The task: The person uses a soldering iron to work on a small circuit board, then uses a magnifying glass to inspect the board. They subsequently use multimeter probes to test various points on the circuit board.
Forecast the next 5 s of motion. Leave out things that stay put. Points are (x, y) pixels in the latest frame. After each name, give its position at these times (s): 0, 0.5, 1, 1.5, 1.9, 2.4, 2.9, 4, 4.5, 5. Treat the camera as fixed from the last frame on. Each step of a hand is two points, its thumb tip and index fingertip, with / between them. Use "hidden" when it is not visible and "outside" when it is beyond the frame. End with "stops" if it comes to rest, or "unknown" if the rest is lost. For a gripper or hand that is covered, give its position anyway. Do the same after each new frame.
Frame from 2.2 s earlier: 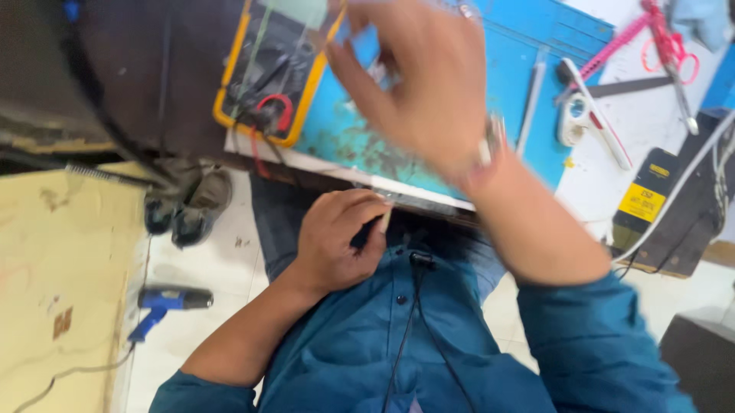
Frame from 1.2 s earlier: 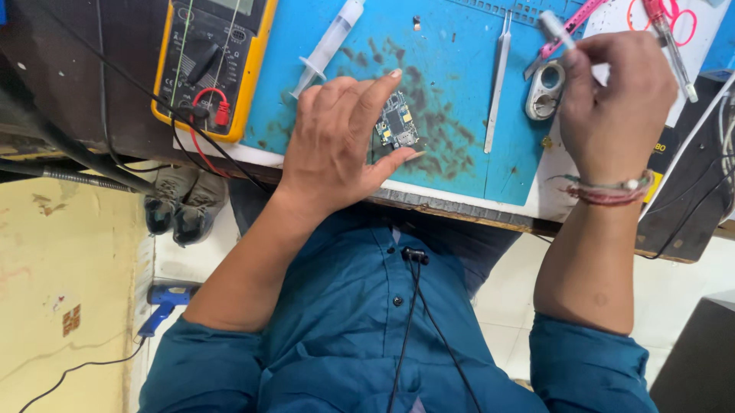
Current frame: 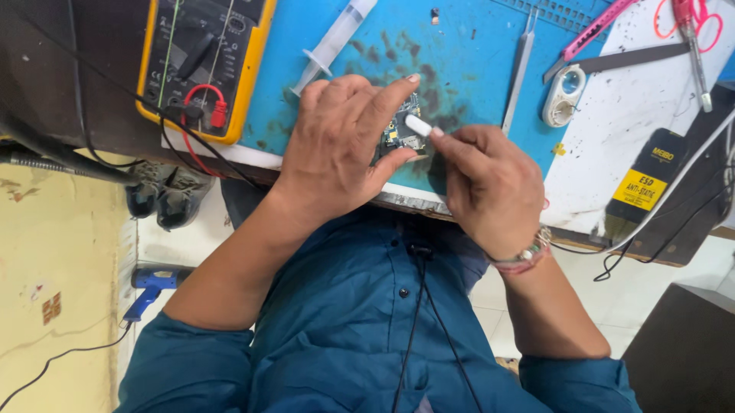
small circuit board: (405, 124) (407, 122) (407, 121) (408, 129) (410, 125) (412, 98) (419, 93) (416, 91) (411, 94) (408, 102)
red and white toothbrush: (439, 138) (434, 128) (504, 149) (628, 136) stops
white magnifying loupe: (564, 96) (564, 96) (564, 96) (574, 86) (583, 95) (436, 137) (436, 136) (437, 133) (436, 133) (435, 139)
left hand: (414, 154)/(416, 73) (414, 155)/(416, 75) (412, 154)/(409, 76) (408, 155)/(410, 84) (419, 156)/(407, 80) (398, 146)/(412, 111) (399, 145)/(412, 108) (399, 143)/(412, 109) (397, 145)/(411, 111) (395, 149)/(409, 112)
right hand: (459, 165)/(437, 138) (455, 168)/(434, 141) (529, 176)/(515, 155) (551, 110)/(584, 103) (553, 112)/(589, 93) (425, 158)/(450, 133) stops

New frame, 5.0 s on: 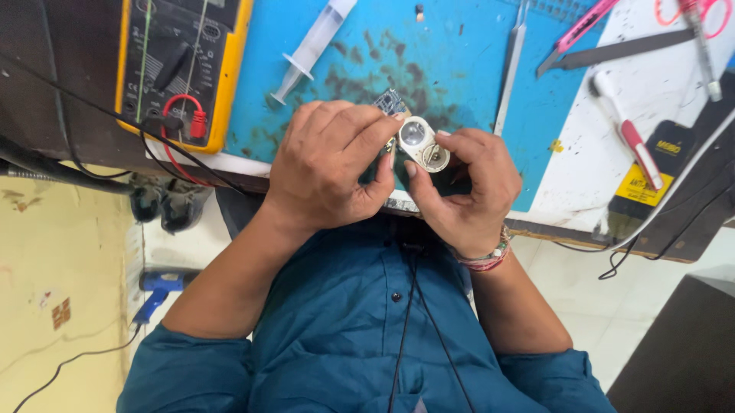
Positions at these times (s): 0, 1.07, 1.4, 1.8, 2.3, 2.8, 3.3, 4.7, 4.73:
small circuit board: (392, 107) (407, 114) (411, 98) stops
white magnifying loupe: (423, 145) (565, 85) stops
red multimeter probe with lead: (175, 162) (203, 183) (196, 180) (279, 253) (299, 328) outside (330, 303) (398, 134) (403, 133)
black multimeter probe with lead: hidden (223, 173) (222, 187) (306, 229) (319, 326) (331, 400) (356, 286) (529, 145) (530, 143)
yellow digital multimeter: (181, 63) (181, 63) (181, 63) (206, 42) (200, 52) stops
left hand: (386, 151)/(398, 113) (241, 193)/(197, 173) (226, 180)/(224, 184) (236, 235)/(269, 235) (285, 360)/(354, 244) (298, 243)/(279, 226) (367, 306)/(347, 272) (393, 150)/(402, 113) (392, 147)/(404, 111)
right hand: (416, 159)/(442, 134) (419, 154)/(426, 121) (409, 206)/(417, 199) (338, 304)/(321, 246) (368, 308)/(364, 304) outside/(317, 394) (368, 301)/(360, 281) (570, 161)/(533, 146) (564, 155)/(531, 145)

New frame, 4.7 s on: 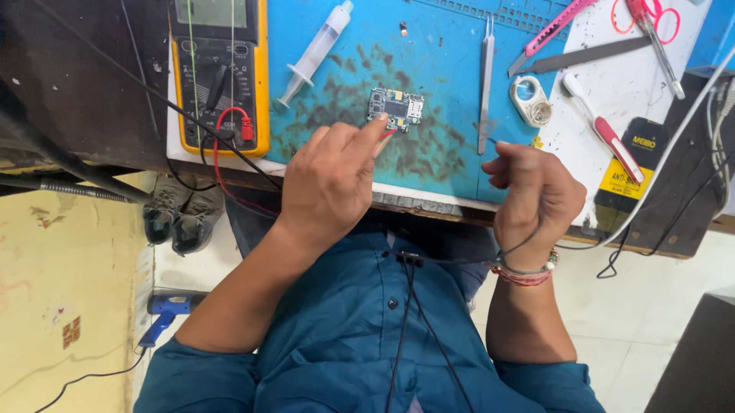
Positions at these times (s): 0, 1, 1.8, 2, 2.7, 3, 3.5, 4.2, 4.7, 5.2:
small circuit board: (396, 108) (394, 103) (386, 106) (384, 106) (381, 106) stops
red multimeter probe with lead: (386, 135) (371, 135) (370, 132) (368, 132) stops
black multimeter probe with lead: (497, 143) (516, 117) (514, 124) (512, 123) (445, 112) (424, 105) (416, 109) (413, 110) stops
right hand: (526, 150)/(499, 146) (518, 125)/(521, 98) (504, 123)/(514, 109) (501, 124)/(513, 115) (442, 110)/(444, 100) (420, 100)/(422, 92) (417, 107)/(418, 100) stops

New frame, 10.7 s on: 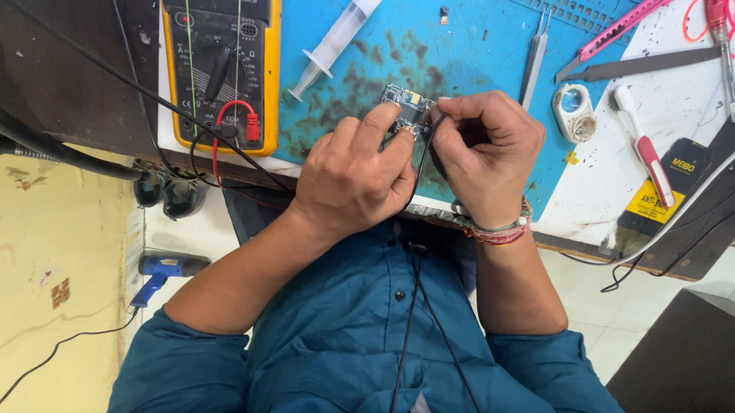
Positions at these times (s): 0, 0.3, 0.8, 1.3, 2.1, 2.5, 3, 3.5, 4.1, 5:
small circuit board: (409, 109) (411, 108) (414, 115) (412, 126) (410, 141) (407, 136) stops
red multimeter probe with lead: (388, 138) (388, 137) (387, 133) (335, 133) (339, 132) (339, 136) (337, 139) (339, 140) (342, 146) (376, 147)
black multimeter probe with lead: (441, 117) (458, 112) (465, 104) (416, 136) (434, 175) (434, 156) (432, 155) (432, 156) (433, 156) (461, 158)
left hand: (404, 158)/(406, 128) (404, 155)/(409, 129) (384, 137)/(387, 114) (354, 132)/(353, 103) (364, 116)/(367, 97) (367, 118)/(369, 98) (367, 119)/(370, 101) (368, 121)/(371, 102) (372, 124)/(374, 102) (379, 152)/(392, 125)
right hand: (445, 109)/(448, 105) (460, 105)/(465, 98) (452, 106)/(462, 91) (416, 145)/(424, 124) (414, 176)/(448, 163) (396, 168)/(437, 143) (400, 165)/(438, 140) (401, 164)/(436, 140) (402, 163)/(437, 140) (452, 160)/(469, 148)

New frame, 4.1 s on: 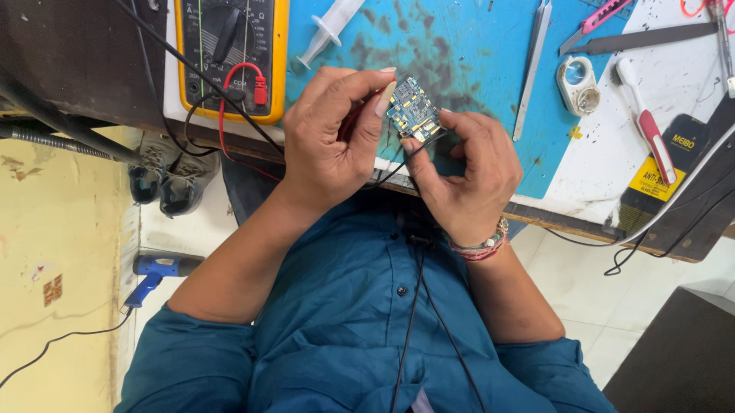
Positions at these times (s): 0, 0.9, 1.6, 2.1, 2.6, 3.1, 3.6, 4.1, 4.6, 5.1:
red multimeter probe with lead: (354, 115) (385, 122) (395, 135) (399, 139) (405, 143) (401, 143) stops
black multimeter probe with lead: (440, 132) (467, 135) (460, 131) (460, 131) (456, 121) (436, 117) stops
left hand: (384, 94)/(386, 70) (387, 128)/(402, 98) (392, 150)/(412, 122) (403, 151)/(425, 124) (423, 161)/(424, 126) (415, 152)/(419, 130) stops
right hand: (409, 140)/(444, 114) (457, 138)/(475, 124) (451, 134)/(465, 122) (451, 134)/(466, 120) (458, 123)/(462, 112) (439, 115)/(442, 106) stops

